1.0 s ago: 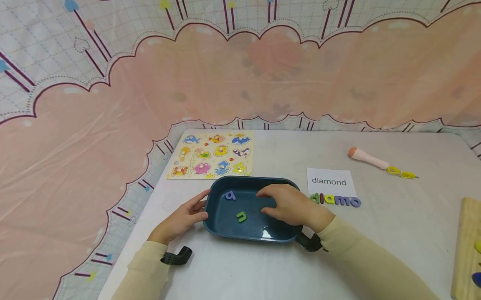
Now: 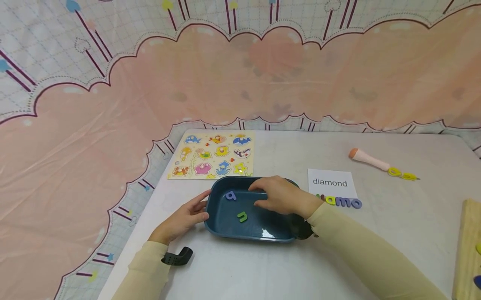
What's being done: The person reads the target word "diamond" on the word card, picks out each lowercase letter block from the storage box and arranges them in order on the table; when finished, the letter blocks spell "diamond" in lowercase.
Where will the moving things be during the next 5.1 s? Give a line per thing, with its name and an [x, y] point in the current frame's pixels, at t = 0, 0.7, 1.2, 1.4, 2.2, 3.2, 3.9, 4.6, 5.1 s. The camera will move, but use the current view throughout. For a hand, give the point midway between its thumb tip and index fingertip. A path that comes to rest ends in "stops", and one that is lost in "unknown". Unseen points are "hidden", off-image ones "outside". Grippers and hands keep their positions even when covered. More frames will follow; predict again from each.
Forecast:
right hand: [246, 197] [240, 202] [237, 213] [235, 215] [232, 216] [232, 212] stops

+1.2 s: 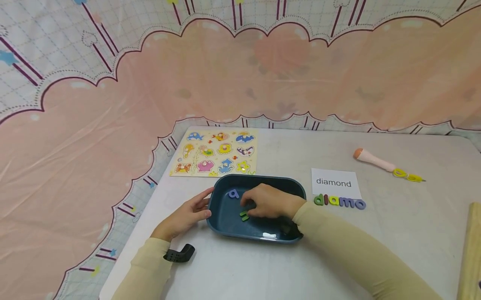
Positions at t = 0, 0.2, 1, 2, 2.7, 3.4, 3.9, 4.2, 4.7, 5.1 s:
green letter n block: [244, 216] [244, 216] [244, 213] [245, 209] [244, 208] [243, 210] [243, 209] [245, 203] [260, 195] [289, 187]
right hand: [239, 211] [237, 213] [234, 215] [234, 210] [237, 207] [235, 211] [236, 210] [238, 206] [255, 196] [284, 188]

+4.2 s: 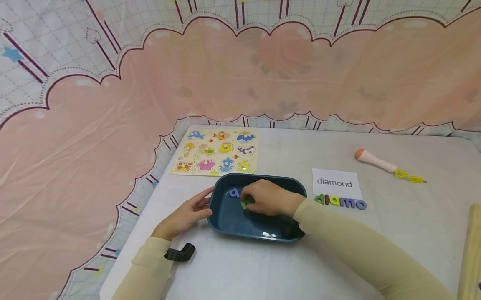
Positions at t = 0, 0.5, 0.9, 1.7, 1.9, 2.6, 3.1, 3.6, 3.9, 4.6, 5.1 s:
green letter n block: [246, 203] [262, 195] [291, 188] [348, 187] [353, 189] [369, 198] [375, 205] stops
right hand: [239, 205] [256, 195] [285, 188] [341, 188] [347, 190] [363, 200] [371, 205] [369, 205] stops

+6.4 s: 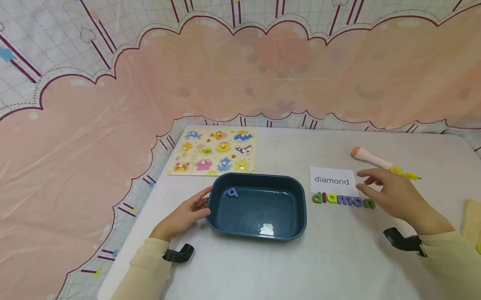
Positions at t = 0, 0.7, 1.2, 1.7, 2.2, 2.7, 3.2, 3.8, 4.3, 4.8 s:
right hand: [351, 183] [306, 174] [285, 174] [267, 176] [248, 182] [235, 189] [227, 192] [226, 196] stops

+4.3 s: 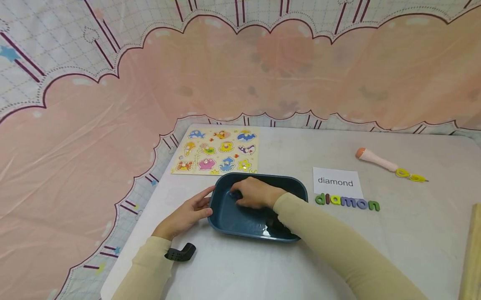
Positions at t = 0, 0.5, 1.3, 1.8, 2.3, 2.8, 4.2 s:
purple letter d block: [235, 194] [236, 198] [235, 202] [236, 202] [236, 197] [244, 191] [292, 175]
right hand: [228, 198] [228, 199] [229, 202] [229, 202] [229, 198] [238, 193] [285, 177]

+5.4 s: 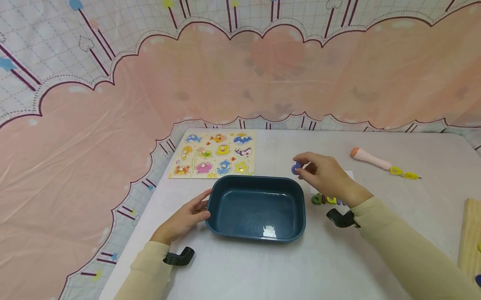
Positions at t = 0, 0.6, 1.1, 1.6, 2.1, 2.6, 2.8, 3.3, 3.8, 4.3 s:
purple letter d block: [297, 168] [307, 167] [322, 171] [347, 179] [370, 187] [382, 198] [382, 200] [382, 205] stops
right hand: [289, 168] [301, 167] [317, 171] [341, 179] [364, 188] [375, 196] [377, 200] [379, 205] stops

